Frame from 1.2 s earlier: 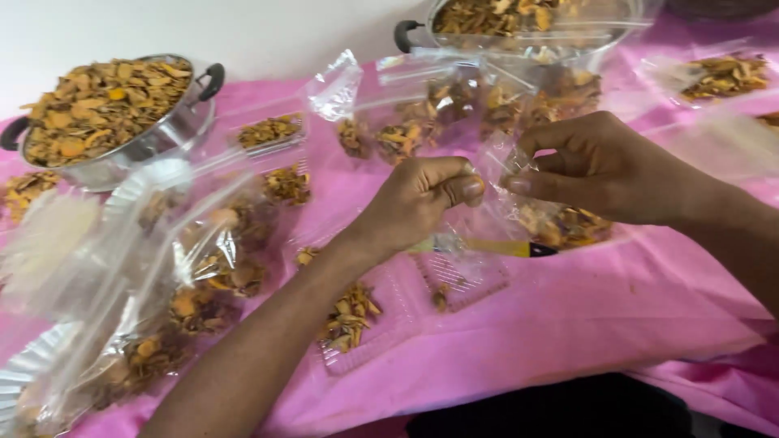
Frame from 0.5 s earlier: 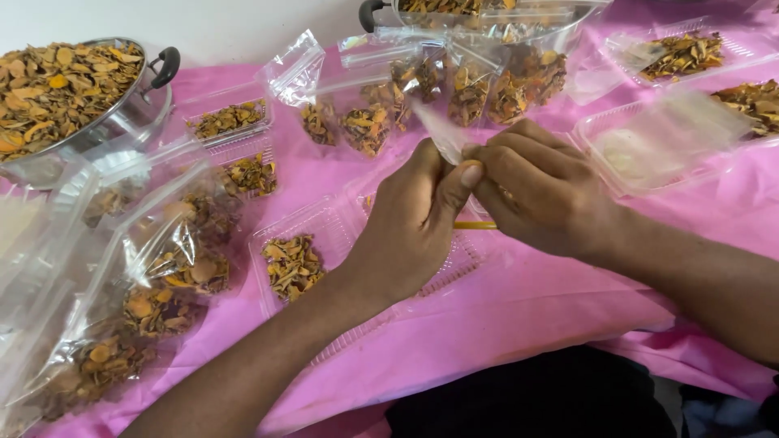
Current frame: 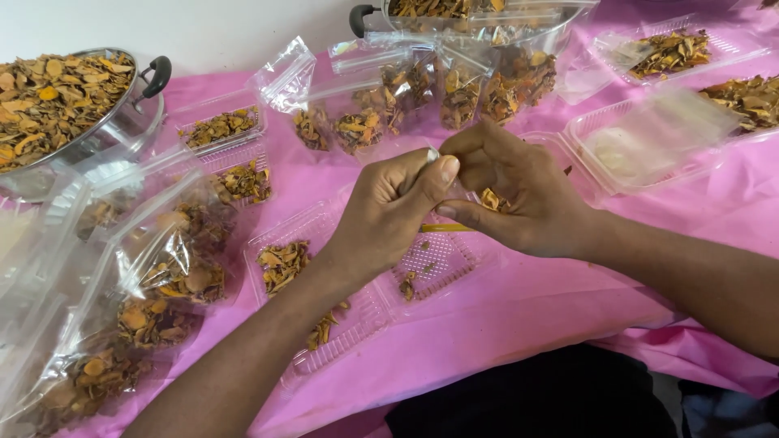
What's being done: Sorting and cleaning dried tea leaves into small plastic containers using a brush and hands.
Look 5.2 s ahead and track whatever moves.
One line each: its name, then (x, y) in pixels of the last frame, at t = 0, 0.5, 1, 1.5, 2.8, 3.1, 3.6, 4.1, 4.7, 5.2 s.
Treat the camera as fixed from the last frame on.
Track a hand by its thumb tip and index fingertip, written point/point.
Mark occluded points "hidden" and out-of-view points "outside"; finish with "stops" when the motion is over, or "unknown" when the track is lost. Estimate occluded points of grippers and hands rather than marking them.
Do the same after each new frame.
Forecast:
small clear zip bag: (435, 161) (445, 177) (434, 166) (452, 128) (499, 153) (492, 155) (469, 171) (470, 171) (498, 163) (518, 165)
handful of dried leaves: hidden hidden hidden hidden hidden hidden (526, 180) (525, 180) (553, 144) (540, 150)
left hand: (451, 165)/(419, 209) (442, 186)/(406, 217) (441, 207)/(412, 231) (484, 218)/(413, 110) (538, 187)/(507, 121) (521, 173)/(489, 145) (489, 207)/(451, 157) (488, 209)/(451, 154) (517, 191)/(487, 149) (545, 191)/(505, 152)
right hand: (444, 212)/(440, 171) (459, 188)/(444, 175) (474, 174)/(456, 189) (504, 138)/(486, 138) (528, 166)/(499, 151) (529, 153)/(491, 142) (519, 204)/(491, 169) (523, 190)/(506, 185) (565, 149)/(540, 136) (542, 147)/(547, 130)

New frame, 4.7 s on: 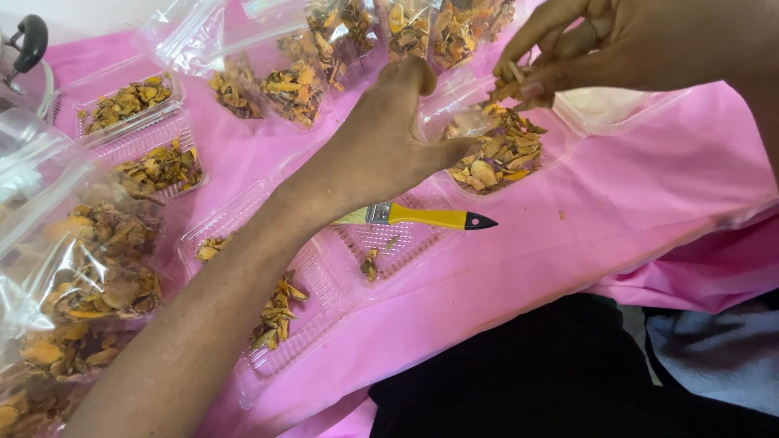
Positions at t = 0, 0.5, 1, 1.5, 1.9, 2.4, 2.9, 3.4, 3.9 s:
small clear zip bag: (453, 112) (475, 112) (454, 103) (446, 115) (457, 120) (454, 109) (437, 114) (423, 122) (422, 119)
handful of dried leaves: (514, 83) (499, 92) (442, 126) (431, 133) (442, 141) (441, 128) (428, 132) (407, 139) (408, 137)
single dried leaf piece: hidden (540, 196) (540, 196) (599, 219) hidden hidden hidden hidden hidden
left hand: (476, 144)/(439, 96) (507, 141)/(460, 98) (492, 141)/(437, 102) (471, 158)/(434, 87) (488, 162)/(437, 87) (494, 149)/(447, 101) (451, 164)/(427, 95) (435, 167)/(400, 81) (435, 166)/(400, 88)
right hand: (527, 87)/(498, 74) (501, 87)/(506, 66) (537, 41)/(496, 41) (596, 230)/(587, 224) (577, 72)/(587, 83) (519, 123)/(495, 77) (534, 65)/(525, 62) (477, 173)/(452, 143) (474, 179)/(480, 165)

